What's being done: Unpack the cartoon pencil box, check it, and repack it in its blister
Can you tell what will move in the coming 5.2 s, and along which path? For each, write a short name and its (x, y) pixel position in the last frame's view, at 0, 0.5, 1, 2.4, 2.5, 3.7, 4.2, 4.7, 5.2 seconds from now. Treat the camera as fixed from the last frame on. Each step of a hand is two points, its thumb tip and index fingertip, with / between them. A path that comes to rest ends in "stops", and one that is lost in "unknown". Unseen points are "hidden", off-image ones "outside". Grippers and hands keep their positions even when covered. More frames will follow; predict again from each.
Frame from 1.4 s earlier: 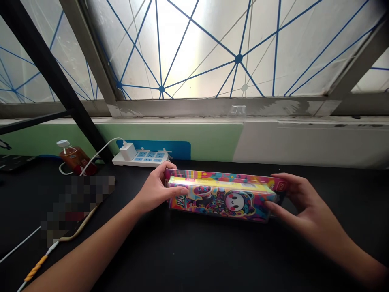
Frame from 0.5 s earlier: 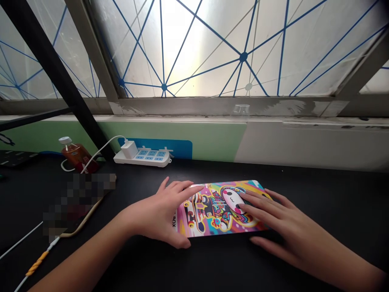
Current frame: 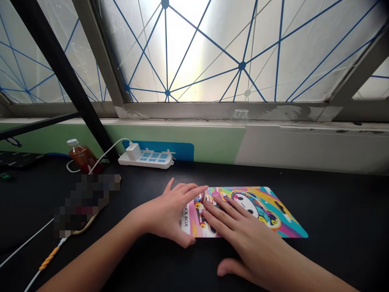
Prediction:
green cartoon pencil box: (202, 213) (196, 216) (216, 210) (213, 197) (213, 197) (213, 197) (213, 197) (209, 195) (216, 198)
colorful cartoon backing card: (237, 212) (262, 212) (284, 211) (251, 254) (248, 259) (232, 245) (228, 247) (231, 250) (231, 250)
clear plastic blister tray: (203, 221) (196, 228) (216, 212) (219, 198) stops
left hand: (190, 244)/(208, 189) (200, 246)/(206, 190) (228, 240)/(209, 191) (191, 182)/(197, 178) (183, 176)/(189, 177) (184, 183)/(191, 179) (181, 181)/(191, 180) (187, 184)/(188, 185) (197, 204)/(192, 191)
right hand: (215, 273)/(199, 211) (256, 242)/(242, 209) (239, 242)/(224, 208) unknown

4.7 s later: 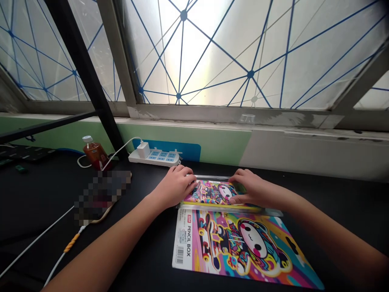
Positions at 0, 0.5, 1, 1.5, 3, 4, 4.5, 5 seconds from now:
green cartoon pencil box: (217, 193) (226, 195) (239, 265) (254, 272) (248, 255) (250, 247) (250, 248) (245, 243)
left hand: (197, 183)/(197, 183) (208, 200)/(204, 188) (200, 286)/(204, 254) (186, 277)/(184, 219) (191, 268)/(195, 234) (203, 260)/(207, 201) (202, 260)/(204, 200) (197, 250)/(201, 205)
right hand: (227, 201)/(229, 186) (244, 200)/(247, 191) outside/(270, 278) (299, 231)/(289, 251) (292, 249)/(280, 224) (233, 244)/(238, 230) (246, 240)/(248, 225) outside/(298, 269)

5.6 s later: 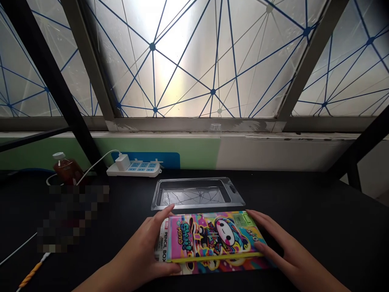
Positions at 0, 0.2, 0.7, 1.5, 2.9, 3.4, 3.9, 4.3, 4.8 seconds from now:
green cartoon pencil box: (215, 237) (217, 241) (196, 189) (198, 195) (185, 201) (184, 201) stops
colorful cartoon backing card: (213, 264) (213, 264) (213, 264) (213, 264) (247, 216) (264, 213) (267, 211) (270, 210) (241, 211)
clear plastic blister tray: (198, 194) (198, 194) (198, 194) (198, 194) (190, 200) (191, 200) (190, 199) (191, 197) (183, 199)
left hand: (169, 263)/(170, 206) (171, 267)/(171, 209) (168, 196)/(169, 176) (169, 200)/(176, 193) (167, 196)/(169, 202) (178, 218)/(188, 200) (176, 219)/(187, 205) (175, 218)/(186, 205) (182, 219)/(194, 201)
right hand: (254, 240)/(245, 213) (258, 260)/(249, 219) (224, 197)/(220, 177) (227, 199)/(217, 188) (239, 192)/(253, 205) (249, 193)/(262, 205) (253, 189)/(266, 201) (258, 186)/(268, 196) (233, 189)/(243, 202)

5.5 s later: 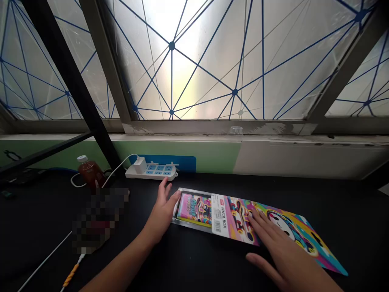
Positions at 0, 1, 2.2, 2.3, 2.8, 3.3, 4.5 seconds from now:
green cartoon pencil box: (201, 210) hidden hidden hidden (234, 197) (222, 213) (231, 211)
colorful cartoon backing card: (270, 227) (240, 227) (238, 228) (239, 228) (237, 215) (226, 232) (231, 193)
clear plastic blister tray: (202, 212) hidden hidden hidden hidden (223, 215) (231, 208)
left hand: (179, 186)/(168, 178) (198, 203)/(193, 196) (196, 203)/(189, 194) (195, 203)/(189, 194) (190, 197)/(184, 202) (194, 226)/(190, 191) (196, 217)/(186, 186)
right hand: (249, 250)/(243, 218) (275, 200)/(268, 195) (269, 212)/(259, 204) (270, 210)/(264, 210) (285, 204)/(283, 208) (274, 241)/(274, 241) (274, 216)/(272, 183)

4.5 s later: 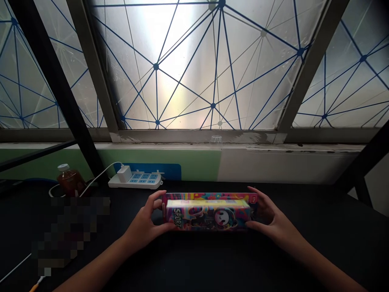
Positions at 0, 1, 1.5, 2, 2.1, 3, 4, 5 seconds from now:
green cartoon pencil box: (208, 216) hidden hidden (204, 222) (203, 223) (201, 222) (197, 217) (201, 218)
colorful cartoon backing card: (210, 198) (209, 224) (211, 223) (267, 222) (268, 224) (276, 226) hidden (218, 276)
clear plastic blister tray: (210, 214) hidden hidden (205, 223) (205, 224) (205, 225) (201, 220) (202, 218)
left hand: (173, 223)/(166, 192) (172, 253)/(179, 208) (173, 247)/(173, 195) (166, 253)/(178, 208) (163, 269)/(176, 207) (194, 244)/(198, 212) (190, 226)/(196, 211) (185, 221)/(185, 208)
right hand: (247, 219)/(247, 188) (249, 251)/(233, 220) (195, 280)/(179, 225) (240, 248)/(232, 220) (226, 253)/(216, 216) (245, 233)/(220, 214) unknown

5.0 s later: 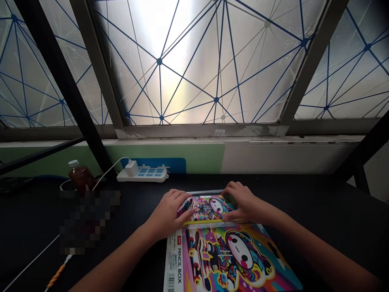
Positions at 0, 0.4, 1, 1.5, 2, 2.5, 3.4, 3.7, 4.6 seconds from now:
green cartoon pencil box: (208, 207) (203, 197) (216, 262) (227, 256) (225, 251) (230, 258) (220, 256) (216, 248) (219, 235)
left hand: (194, 209)/(193, 198) (190, 204)/(190, 191) outside/(189, 247) (182, 278)/(174, 220) (186, 277)/(185, 236) outside/(183, 230) (181, 282)/(177, 222) (180, 268)/(174, 226) (182, 256)/(172, 215)
right hand: (221, 220)/(222, 198) (223, 204)/(225, 199) (257, 286)/(240, 257) (258, 221)/(252, 230) (267, 272)/(253, 235) (254, 232)/(250, 234) (215, 241)/(217, 230) (248, 287)/(231, 277) (263, 240)/(254, 214)

